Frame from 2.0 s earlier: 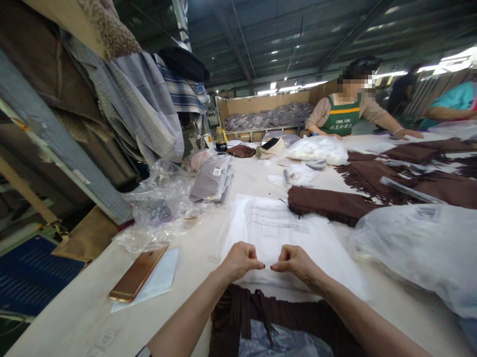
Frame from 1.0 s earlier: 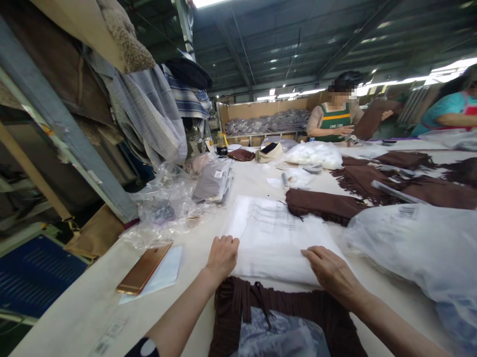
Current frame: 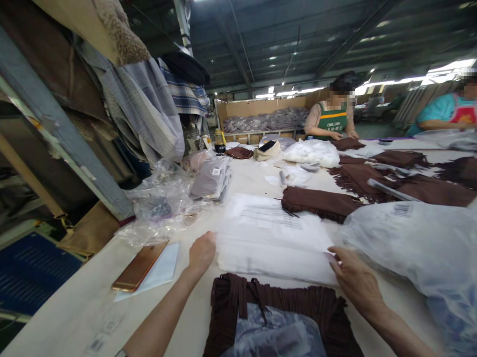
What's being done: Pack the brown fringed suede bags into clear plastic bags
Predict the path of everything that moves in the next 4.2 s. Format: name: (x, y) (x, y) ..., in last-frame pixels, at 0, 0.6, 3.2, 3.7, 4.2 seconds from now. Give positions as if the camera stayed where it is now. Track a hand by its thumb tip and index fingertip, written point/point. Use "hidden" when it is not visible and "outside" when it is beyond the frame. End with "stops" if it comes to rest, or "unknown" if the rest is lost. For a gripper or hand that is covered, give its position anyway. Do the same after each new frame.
right hand: (332, 257)/(327, 252) (326, 261)/(330, 264) unknown

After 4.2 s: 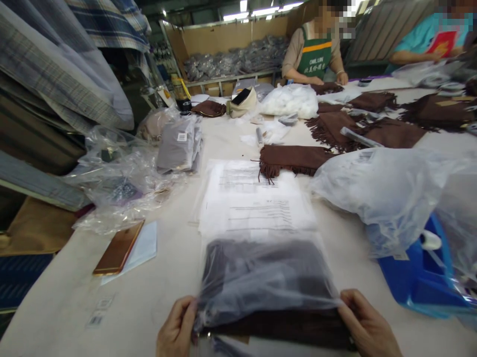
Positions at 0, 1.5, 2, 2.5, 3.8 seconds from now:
brown fringed suede bag: (268, 293) (268, 293) (268, 293) hidden (250, 216)
clear plastic bag: hidden (253, 248) (262, 244) (260, 249) (249, 224)

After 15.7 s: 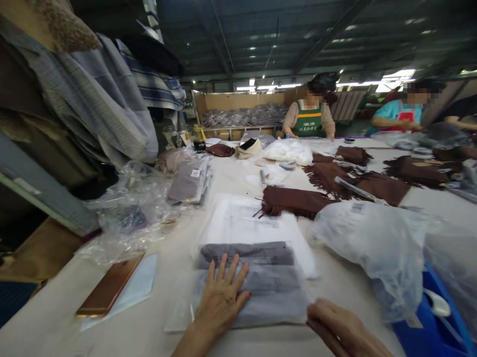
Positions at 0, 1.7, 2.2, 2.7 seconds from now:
clear plastic bag: (246, 285) (248, 269) (249, 275) (250, 282)
piece of clear tape: hidden (468, 331) outside (239, 289)
right hand: (298, 309)/(302, 324) (476, 343)/outside outside (240, 290)/(245, 307)

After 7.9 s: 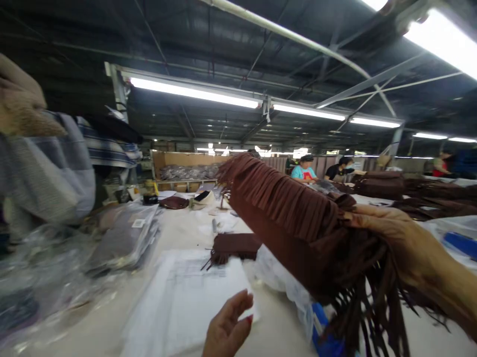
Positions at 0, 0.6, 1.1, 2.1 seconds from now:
brown fringed suede bag: (306, 233) outside outside outside
left hand: (247, 315)/(247, 295) outside outside outside
right hand: (337, 216)/(326, 214) outside outside outside

